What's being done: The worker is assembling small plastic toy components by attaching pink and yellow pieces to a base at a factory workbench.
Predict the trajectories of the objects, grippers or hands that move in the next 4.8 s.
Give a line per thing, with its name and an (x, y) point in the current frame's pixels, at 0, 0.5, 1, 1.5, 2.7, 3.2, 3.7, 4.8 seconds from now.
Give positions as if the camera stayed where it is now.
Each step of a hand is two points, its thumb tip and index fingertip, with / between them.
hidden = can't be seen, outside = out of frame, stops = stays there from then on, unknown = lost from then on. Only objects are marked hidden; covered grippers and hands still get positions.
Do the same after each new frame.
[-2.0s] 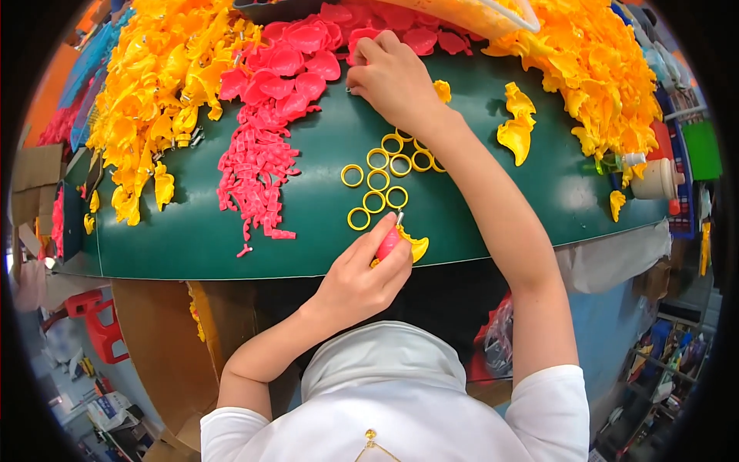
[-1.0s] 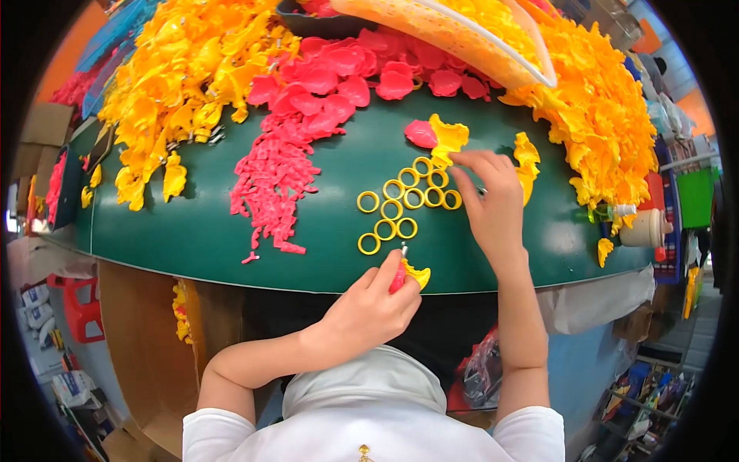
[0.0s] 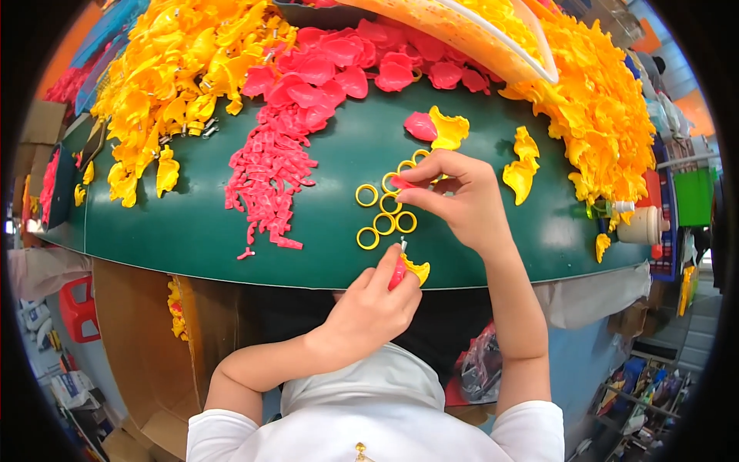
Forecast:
yellow toy body with pink belly and metal pin: (411, 271) (407, 271) (401, 270) (400, 268) (424, 293) (418, 271) (425, 281) (425, 281)
small pink ridged strip: (400, 182) (432, 243) (410, 260) (408, 258) (429, 269) (411, 251) (431, 273) (417, 277)
yellow toy half shell: (520, 178) (520, 178) (520, 178) (520, 178) (517, 171) (498, 242) (451, 282) (434, 293)
left hand: (396, 296)/(402, 283) (388, 297)/(403, 283) (394, 292)/(401, 281) (393, 291)/(400, 279) (399, 270)/(438, 258) (402, 290)/(410, 229) (425, 316)/(424, 238) (418, 288)/(417, 266)
right hand: (404, 199)/(404, 182) (441, 250)/(439, 239) (417, 270)/(416, 262) (419, 266)/(418, 257) (528, 198)/(521, 179) (484, 257)/(509, 224) (424, 308)/(447, 254) (415, 314)/(439, 258)

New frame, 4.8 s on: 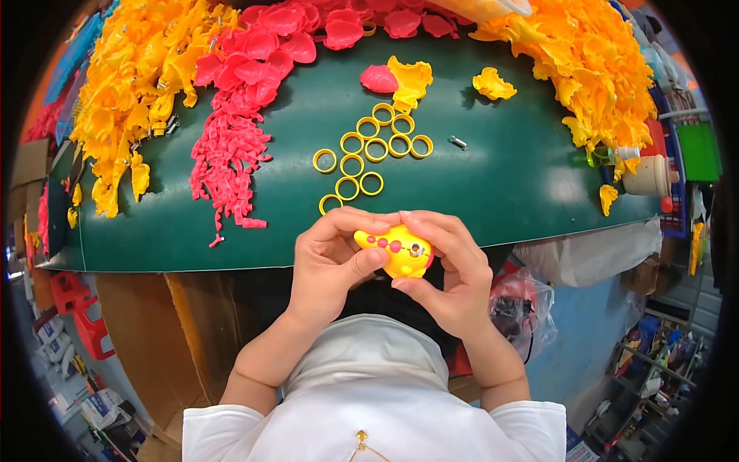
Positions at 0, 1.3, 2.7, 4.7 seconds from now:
yellow toy body with pink belly and metal pin: (395, 247) (419, 162) (272, 258) hidden
small pink ridged strip: (385, 244) (423, 158) (278, 255) hidden
yellow toy half shell: (404, 260) (416, 174) (255, 271) hidden
left hand: (385, 256)/(382, 231) (346, 221)/(344, 177) (284, 273)/(260, 257) (394, 249)/(407, 232)
right hand: (391, 285)/(406, 219) (396, 198)/(416, 140) (286, 268)/(275, 242) (431, 229)/(432, 217)

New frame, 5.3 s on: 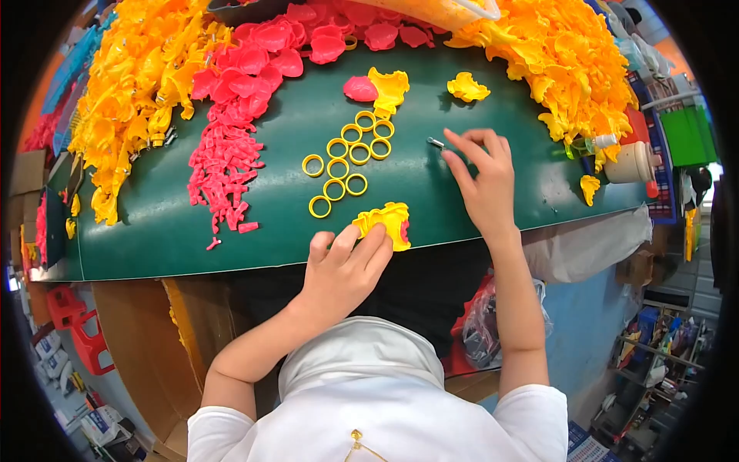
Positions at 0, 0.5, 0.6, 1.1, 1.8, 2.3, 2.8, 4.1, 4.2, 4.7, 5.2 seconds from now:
small metal pin: (435, 143) (418, 227) (414, 227) (414, 227) (411, 215) (416, 223) (414, 241) hidden hidden hidden hidden
small pink ridged strip: (405, 231) (401, 244) (402, 243) (402, 242) (398, 232) (402, 240) (395, 255) stops
pink oval belly piece: (359, 89) (359, 89) (359, 89) (359, 89) (359, 89) (395, 85) (403, 209) (387, 217) stops
left hand: (378, 258)/(379, 242) (388, 259)/(390, 234) (388, 259)/(390, 235) (388, 255)/(388, 237) (395, 256)/(391, 228) (377, 246)/(389, 226) (372, 257)/(384, 239) (379, 254)/(383, 239) (377, 256)/(383, 241) (382, 248)/(381, 239) (382, 250)/(379, 240)
right hand: (444, 165)/(444, 151) (425, 236)/(426, 225) (421, 236)/(421, 225) (420, 235)/(423, 229) (415, 194)/(418, 171) (395, 87)/(390, 71) (402, 205)/(399, 192) (400, 219)/(403, 211) stops

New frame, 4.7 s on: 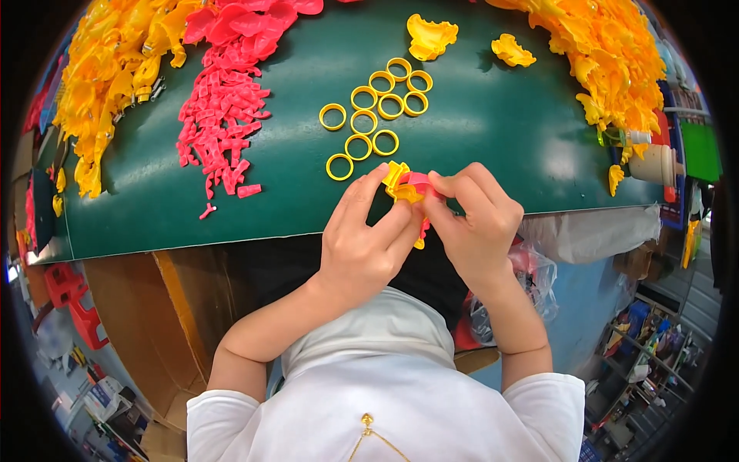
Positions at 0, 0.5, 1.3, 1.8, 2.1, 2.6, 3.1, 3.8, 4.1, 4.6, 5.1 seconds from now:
small metal pin: hidden hidden hidden (321, 164) (343, 176) (379, 227) (390, 242) (412, 219) (426, 215) (431, 233) (525, 132)
yellow toy body half: (404, 189) (404, 193) (391, 277) (359, 205) (380, 199) (383, 209) (391, 223) (376, 213) (393, 229) (393, 234) (478, 130)
small pink ridged strip: (425, 229) (424, 228) (425, 275) (360, 170) (374, 170) (391, 199) (401, 210) (376, 203) (388, 218) (393, 232) hidden
pink oval belly piece: (418, 182) (417, 186) (376, 258) (323, 213) (365, 221) (392, 244) (399, 257) hidden hidden hidden hidden
yellow toy half shell: (431, 37) (431, 37) (431, 37) (470, 104) (466, 127) (414, 204) (420, 220) (383, 207) (396, 217) (391, 224) (475, 115)
left hand: (408, 220)/(408, 211) (408, 222)/(406, 212) (347, 214)/(413, 230) (296, 196)/(356, 157) (338, 214)/(383, 147) (398, 263)/(375, 154) (404, 278)/(387, 164) (391, 248)/(359, 166) (387, 254)/(380, 203) (388, 262)/(380, 211) (378, 174)/(391, 138)
right hand: (432, 189)/(438, 182) (432, 189)/(437, 183) (410, 228)/(389, 220) (490, 102)/(485, 74) (488, 146)/(496, 105) (401, 241)/(412, 174) (404, 254)/(421, 189) (394, 246)/(382, 203) (416, 244)/(397, 207) (382, 275)/(390, 212) (463, 159)/(490, 104)

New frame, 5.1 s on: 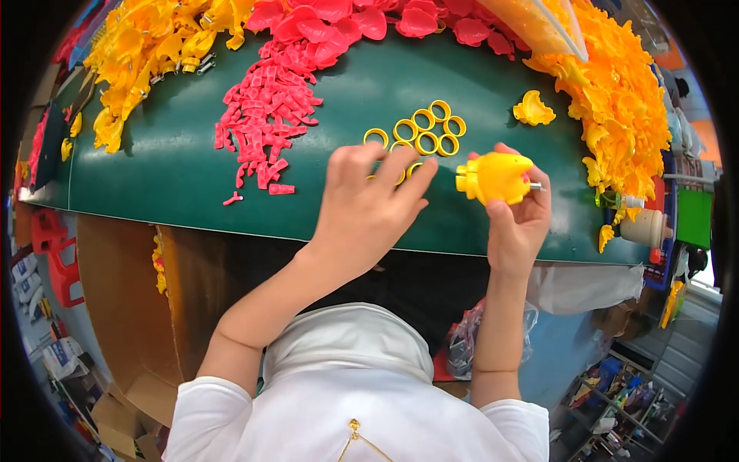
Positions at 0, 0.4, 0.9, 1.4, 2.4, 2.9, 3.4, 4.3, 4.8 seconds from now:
small metal pin: (536, 186) (530, 209) (508, 208) (453, 190) hidden hidden hidden hidden hidden
yellow toy body half: (497, 178) (495, 201) (468, 201) (425, 193) hidden hidden hidden hidden hidden
yellow toy half shell: (499, 165) (500, 189) (472, 189) (422, 176) hidden hidden hidden hidden hidden
yellow plastic ring: (416, 172) (438, 202) (423, 198) hidden hidden hidden hidden hidden hidden
yellow toy body half with metal pin: hidden hidden hidden hidden hidden hidden hidden (422, 203) (460, 231)
small pink ridged strip: hidden hidden hidden hidden hidden hidden (341, 90) (468, 183) (457, 195)
left hand: (400, 200)/(420, 170) (421, 212)/(440, 193) (404, 209)/(430, 173) (383, 209)/(411, 159) (89, 266)/(125, 271) (161, 115)/(157, 116) (183, 55)/(185, 37) (403, 208)/(414, 178) (437, 265)/(446, 211)
right hand: (479, 200)/(510, 157) (485, 223)/(513, 187) (449, 228)/(485, 183) (417, 221)/(434, 171) (287, 136)/(271, 121) (288, 77)/(286, 68) (346, 89)/(332, 66) (475, 196)/(481, 192) (465, 205)/(470, 201)

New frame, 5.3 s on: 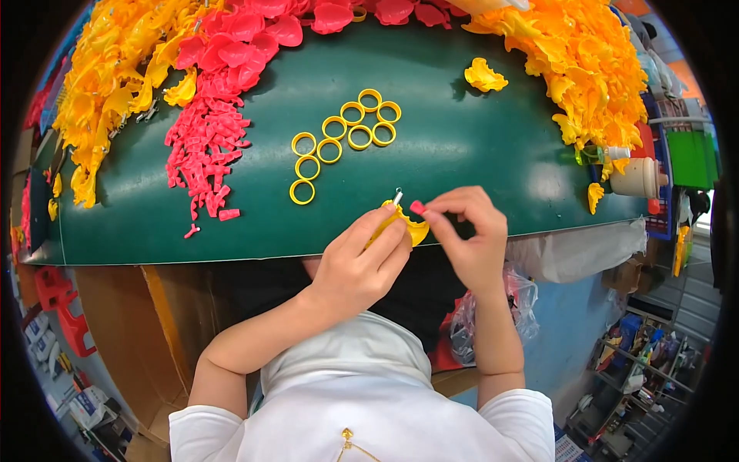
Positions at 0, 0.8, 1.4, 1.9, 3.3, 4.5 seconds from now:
yellow toy body half with metal pin: (404, 226) (378, 221) (361, 218) (357, 211) (362, 213) (354, 213)
small pink ridged strip: (418, 208) (395, 220) (379, 236) (382, 240) (378, 243) (347, 183)
pink oval belly piece: (432, 15) (432, 15) (424, 35) (373, 200) (374, 205) (334, 225)
yellow toy half shell: (485, 76) (485, 76) (485, 76) (485, 76) (485, 76) (456, 132)
left hand: (396, 248)/(403, 235) (361, 256)/(373, 238) (356, 250)/(362, 230) (357, 256)/(365, 233) (350, 250)/(359, 236) (314, 221)/(354, 175)
right hand: (432, 210)/(435, 204) (497, 98)/(491, 80) (432, 43)/(438, 35) (380, 198)/(376, 185) (388, 216)/(375, 187) (479, 131)/(483, 106)

